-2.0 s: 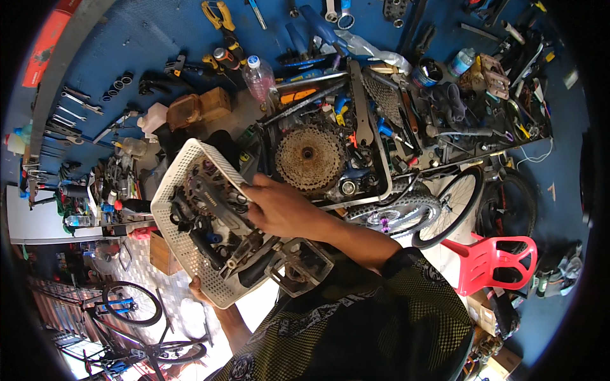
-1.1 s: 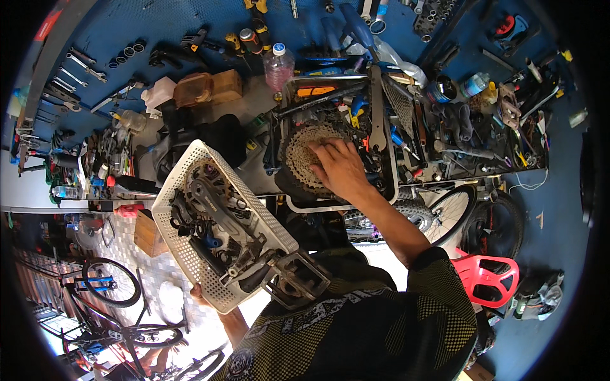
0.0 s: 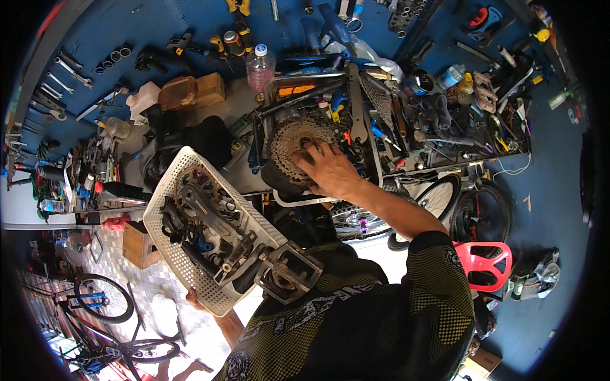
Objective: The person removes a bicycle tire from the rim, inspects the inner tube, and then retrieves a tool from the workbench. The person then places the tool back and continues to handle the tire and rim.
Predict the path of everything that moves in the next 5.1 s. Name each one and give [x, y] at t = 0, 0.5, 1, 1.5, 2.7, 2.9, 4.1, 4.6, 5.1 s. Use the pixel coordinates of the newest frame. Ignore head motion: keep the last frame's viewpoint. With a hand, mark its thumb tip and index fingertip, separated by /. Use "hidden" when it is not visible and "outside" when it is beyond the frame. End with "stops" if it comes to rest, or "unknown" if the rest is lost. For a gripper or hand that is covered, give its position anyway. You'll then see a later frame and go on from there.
white perforated plastic basket: [213, 231] [209, 233] [209, 231] [210, 232] [213, 228] [213, 226] [205, 217] [208, 205] [218, 203]
rusty bicycle cassette: [303, 149] [327, 102] [326, 131] stops
small black rag: [279, 177] [279, 177] [279, 177] [317, 119] hidden hidden [319, 169] stops
pink plastic tool: hidden [285, 139] [285, 139] [285, 139] [283, 134] [271, 158] [273, 163] stops
crankset with chainring and pedal: [206, 211] [202, 212] [203, 211] [204, 211] [210, 206] [211, 204] [208, 194] [212, 181] [224, 175]
left hand: [189, 288]/[194, 262] [187, 294]/[193, 267] [189, 293]/[194, 268] [189, 294]/[194, 269] [192, 291]/[197, 262] [192, 288]/[197, 260] [179, 277]/[188, 251] [181, 267]/[186, 237] [187, 260]/[193, 229]
right hand: [313, 190]/[295, 155] [334, 130]/[336, 91] [325, 169]/[324, 137] [320, 115]/[329, 110] [295, 165]/[290, 153] [290, 171]/[290, 162] [374, 128]/[397, 103] [374, 123]/[380, 87] [376, 118]/[378, 84]

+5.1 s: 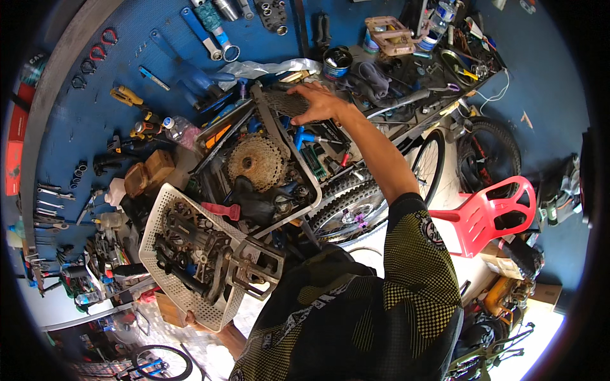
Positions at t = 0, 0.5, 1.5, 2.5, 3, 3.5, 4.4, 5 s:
white perforated plastic basket: [194, 257] [190, 250] [201, 269] [191, 272] [189, 287] [194, 272] [205, 238] [217, 237]
rusty bicycle cassette: [255, 164] [255, 164] [255, 164] [329, 142] [359, 132] [312, 140] [267, 146] hidden
dark steel bicycle cassette: [286, 103] [310, 86] [347, 113] stops
metal tray of tools: [257, 171] [257, 171] [250, 174] [328, 153] [360, 144] [314, 154] [288, 143] [271, 200]
small black rag: [254, 202] [254, 202] [254, 202] [300, 181] [328, 171] [287, 186] hidden hidden
pink plastic tool: [221, 210] [221, 210] [221, 210] [262, 164] [284, 152] [250, 171] hidden hidden
crankset with chainring and pedal: [191, 233] [191, 224] [197, 247] [183, 250] [180, 267] [188, 252] [201, 213] [218, 212]
left hand: [183, 310]/[184, 283] [183, 301]/[185, 274] [194, 322]/[193, 297] [193, 331]/[189, 309] [196, 345]/[189, 323] [199, 337]/[197, 315] [206, 299]/[205, 273] [204, 299]/[205, 270]
right hand: [297, 126]/[289, 90] [321, 122]/[316, 83] [287, 180]/[285, 171] [379, 177]/[375, 158] [410, 170]/[404, 144] [367, 167]/[362, 145] [309, 151]/[316, 141] [262, 195]/[264, 181]

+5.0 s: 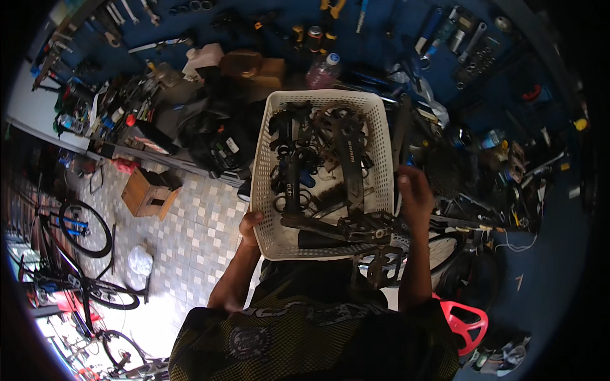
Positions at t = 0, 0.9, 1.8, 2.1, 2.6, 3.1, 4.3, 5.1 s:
white perforated plastic basket: [324, 174] [354, 148] [362, 142] [360, 142] [358, 139] [365, 131] [383, 145] [386, 151]
crankset with chainring and pedal: [348, 157] [374, 138] [378, 124] [387, 120] [398, 111] [366, 118] [369, 129] [369, 129]
black fabric pouch: [223, 83] [223, 83] [223, 83] [223, 83] [223, 83] [223, 83] [220, 101] [191, 93]
left hand: [254, 216]/[274, 190] [303, 166]/[314, 147] [322, 157]/[325, 135] [319, 159]/[324, 137] [322, 157]/[326, 140] [327, 150]/[325, 136] [218, 102]/[215, 88] [187, 89]/[188, 80]
right hand: [400, 177]/[403, 170] [402, 161]/[405, 147] [371, 151]/[392, 111] [376, 139]/[398, 104] [394, 131]/[403, 99] [373, 143]/[383, 102] [423, 148]/[430, 141] [423, 155]/[432, 148]

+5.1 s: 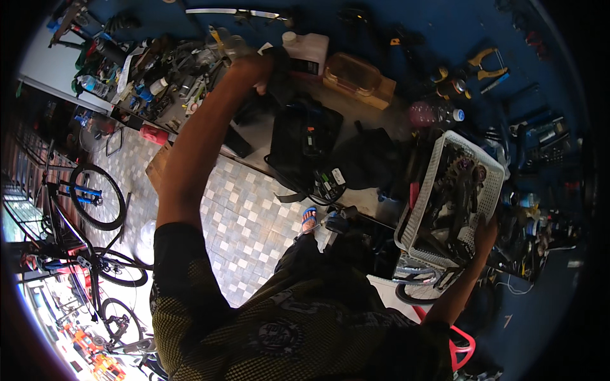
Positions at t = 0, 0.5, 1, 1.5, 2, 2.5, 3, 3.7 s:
white perforated plastic basket: [452, 200] [451, 204] [455, 205] [461, 209] [468, 216] [454, 211] [455, 179] [455, 193]
crankset with chainring and pedal: [464, 195] [464, 195] [464, 195] [470, 196] [483, 208] [462, 206] [456, 176] [456, 176]
black cap: [368, 160] [368, 160] [323, 102] stops
left hand: [262, 82]/[262, 70] [341, 188]/[361, 147] [311, 122]/[308, 90] [421, 210]/[421, 200] [439, 218]/[439, 201] [422, 198]/[428, 195] [433, 147]/[428, 150] [347, 249]/[347, 248]
right hand: [483, 216]/[490, 209] [482, 218]/[489, 211] [484, 218]/[489, 214] [492, 220]/[498, 214] [495, 227]/[502, 220] [488, 214]/[496, 210] [485, 195]/[491, 188] [494, 219]/[491, 208]

